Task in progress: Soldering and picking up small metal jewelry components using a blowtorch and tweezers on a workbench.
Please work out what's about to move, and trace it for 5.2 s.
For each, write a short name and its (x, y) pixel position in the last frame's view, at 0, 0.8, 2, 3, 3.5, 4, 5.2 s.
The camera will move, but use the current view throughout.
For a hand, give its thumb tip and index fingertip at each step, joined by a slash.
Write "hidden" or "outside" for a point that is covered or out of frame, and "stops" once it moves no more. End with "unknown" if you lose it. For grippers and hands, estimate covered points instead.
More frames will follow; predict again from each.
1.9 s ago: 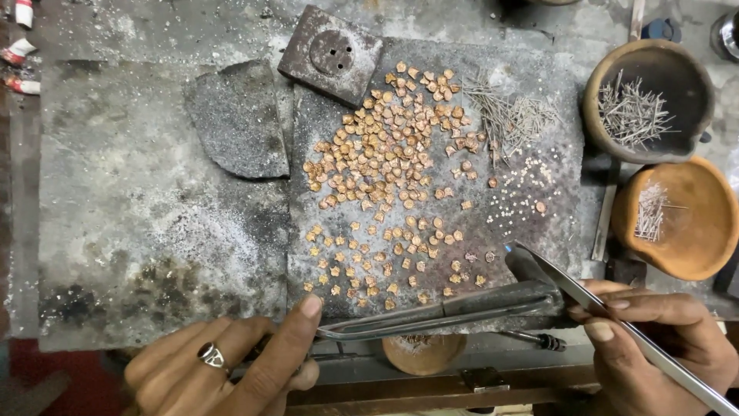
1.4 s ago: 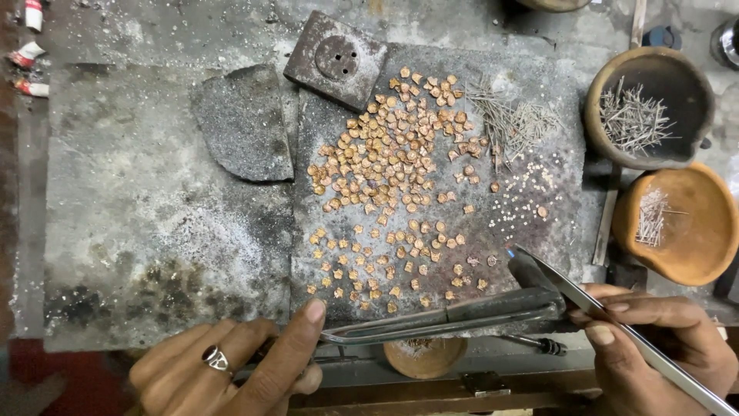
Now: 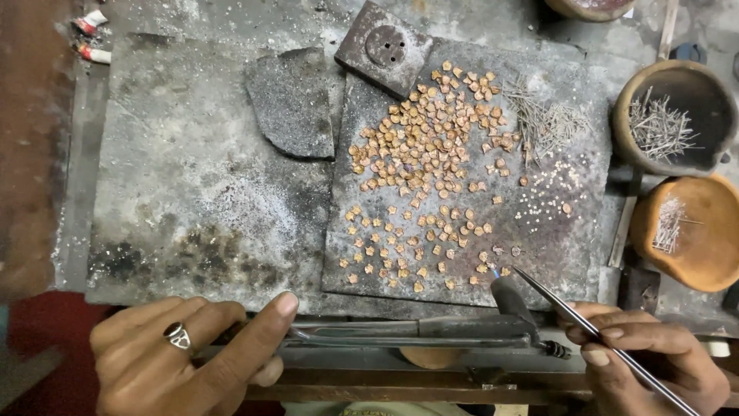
metal blowtorch: (404, 333) (419, 334) (422, 328) (387, 312) (421, 329) (426, 324) (375, 293)
left hand: (284, 329)/(285, 303) (300, 318)/(304, 302) (306, 342)/(309, 299) (241, 321)/(243, 285) (296, 316)/(301, 299) (312, 337)/(314, 298) (231, 318)/(218, 269)

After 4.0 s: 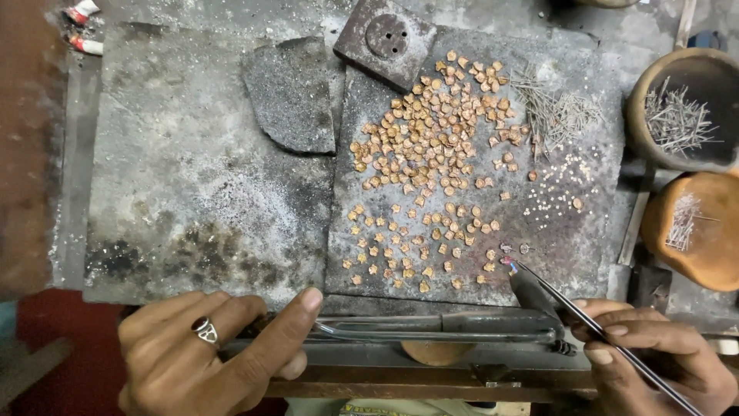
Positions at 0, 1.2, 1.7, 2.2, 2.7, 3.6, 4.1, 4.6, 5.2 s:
metal blowtorch: (430, 327) (376, 294) (348, 271) (375, 286) (382, 284) (393, 284) (455, 285) (480, 286) (478, 283)
long steel tweezers: (605, 336) (604, 339) (668, 324) (706, 238) (728, 229) (714, 189) (672, 324) (656, 316) (654, 317)
left hand: (312, 339)/(313, 300) (228, 320)/(213, 271) (203, 308)/(179, 267) (239, 310)/(220, 258) (234, 314)/(229, 262) (263, 309)/(248, 273) (335, 308)/(341, 265) (365, 308)/(370, 270) (378, 313)/(374, 268)
right hand: (596, 344)/(613, 337) (594, 347)/(609, 335) (662, 333)/(681, 316) (656, 221)/(677, 205) (670, 216)/(702, 201) (702, 202)/(713, 184) (639, 306)/(655, 299) (631, 305)/(647, 298) (633, 305)/(649, 302)

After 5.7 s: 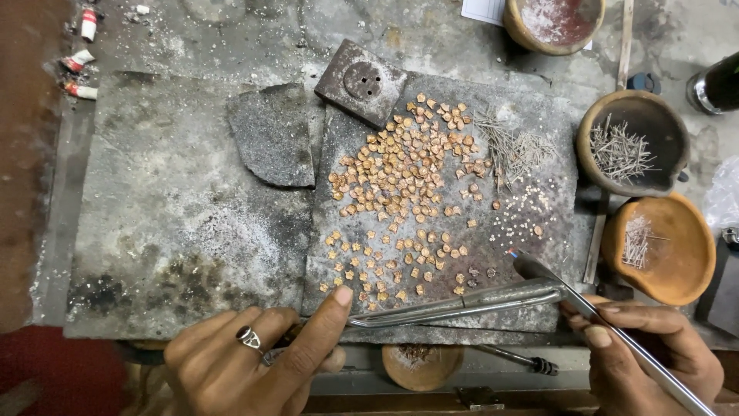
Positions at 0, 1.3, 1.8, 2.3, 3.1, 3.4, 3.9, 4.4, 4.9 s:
metal blowtorch: (445, 307) (311, 350) (316, 351) (319, 355) (322, 351) (321, 350) (276, 293) (281, 286) (294, 276)
long steel tweezers: (615, 333) (521, 353) (518, 352) (514, 354) (514, 355) (514, 354) (514, 356) (550, 360) (574, 358)
left hand: (354, 328)/(347, 298) (160, 363)/(188, 341) (185, 361)/(199, 339) (196, 371)/(202, 344) (203, 364)/(208, 338) (198, 366)/(207, 339) (108, 357)/(77, 314) (164, 341)/(117, 323) (164, 334)/(142, 298)
right hand: (594, 323)/(608, 318) (519, 368)/(528, 354) (522, 372)/(526, 353) (516, 367)/(520, 352) (507, 364)/(515, 352) (509, 361)/(517, 354) (500, 364)/(514, 350) (538, 366)/(552, 354) (565, 366)/(576, 353)

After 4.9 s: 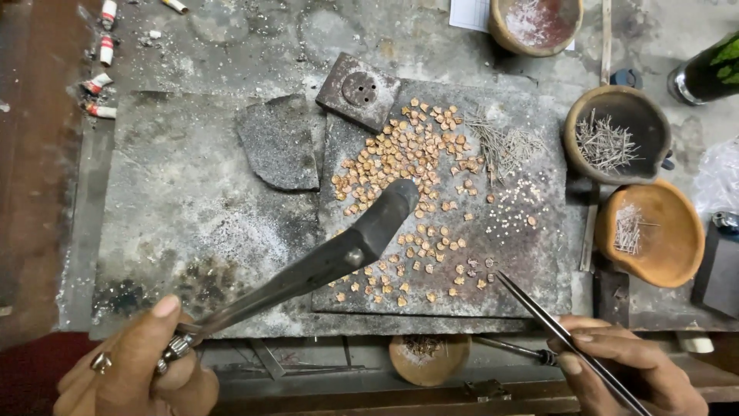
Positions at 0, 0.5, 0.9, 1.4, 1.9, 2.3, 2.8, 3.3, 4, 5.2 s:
metal blowtorch: (303, 277) (322, 280) (336, 285) (339, 281) (390, 294) (425, 299) (442, 297) (443, 295) (440, 294) (295, 361)
long steel tweezers: (573, 344) (649, 277) (667, 240) (677, 154) (655, 313) (615, 322) (614, 322) (613, 320) (610, 319) (508, 335)
left hand: (183, 336)/(164, 300) (214, 346)/(203, 289) (256, 392)/(226, 293) (230, 338)/(227, 285) (285, 321)/(278, 288) (332, 321)/(333, 289) (346, 329)/(347, 293) (352, 326)/(349, 292) (353, 323)/(348, 292) (177, 396)/(190, 342)
right hand: (564, 353)/(574, 340) (621, 269)/(640, 255) (614, 226)/(640, 213) (650, 168)/(646, 144) (627, 309)/(653, 299) (589, 313)/(606, 311) (588, 310)/(603, 310) (589, 310)/(603, 309) (589, 310)/(603, 307) (511, 354)/(511, 339)

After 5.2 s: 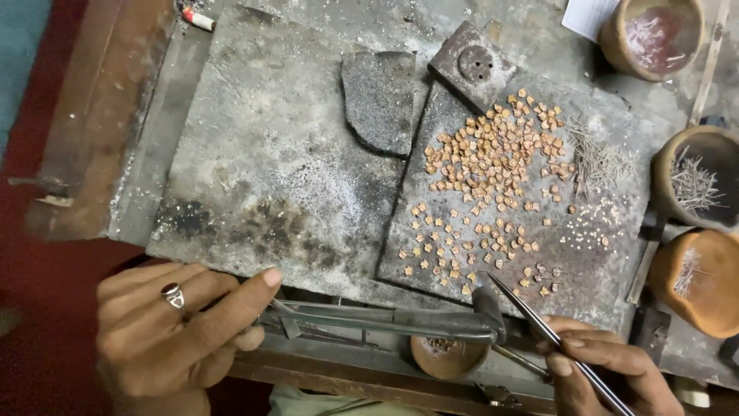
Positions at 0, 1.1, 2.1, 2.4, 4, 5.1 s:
metal blowtorch: (381, 321) (389, 312) (393, 307) (386, 301) (371, 260) (432, 264)
long steel tweezers: (561, 346) (560, 356) (562, 357) (563, 356) (738, 281) outside
left hand: (259, 328)/(275, 277) (276, 315)/(292, 275) (282, 323)/(297, 272) (271, 320)/(283, 268) (251, 326)/(276, 233) (305, 320)/(335, 232)
right hand: (560, 364)/(564, 349) (546, 361)/(557, 348) (545, 357)/(556, 345) (545, 357)/(558, 343) (688, 262)/(712, 250) (688, 244)/(717, 246)

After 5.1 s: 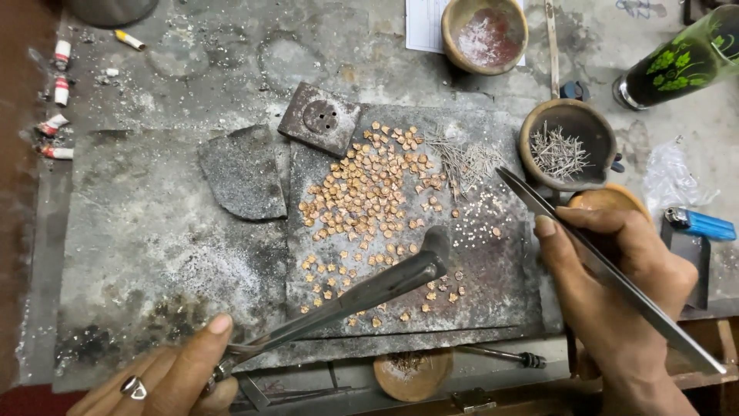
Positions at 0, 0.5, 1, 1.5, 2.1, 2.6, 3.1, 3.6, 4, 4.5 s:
metal blowtorch: (344, 304) (360, 300) (372, 306) (375, 310) (388, 301) (391, 300) (395, 296) (391, 302) (295, 317) (285, 357)
long steel tweezers: (610, 270) (614, 335) (608, 332) (616, 307) (583, 341) (580, 341) (580, 339) (582, 340) (530, 353) (487, 358)
left hand: (233, 400)/(224, 313) (244, 351)/(251, 314) (254, 362)/(267, 312) (261, 365)/(272, 316) (292, 351)/(299, 306) (297, 347)/(303, 302) (299, 339)/(305, 302) (291, 354)/(294, 306) (169, 403)/(178, 334) outside/(177, 361)
right hand: (550, 219)/(572, 213) (572, 320)/(584, 312) (567, 325)/(574, 308) (590, 320)/(578, 295) (545, 318)/(561, 312) (536, 315)/(549, 306) (535, 311)/(549, 303) (536, 310)/(549, 303) (522, 359)/(527, 341) (469, 359)/(477, 343)

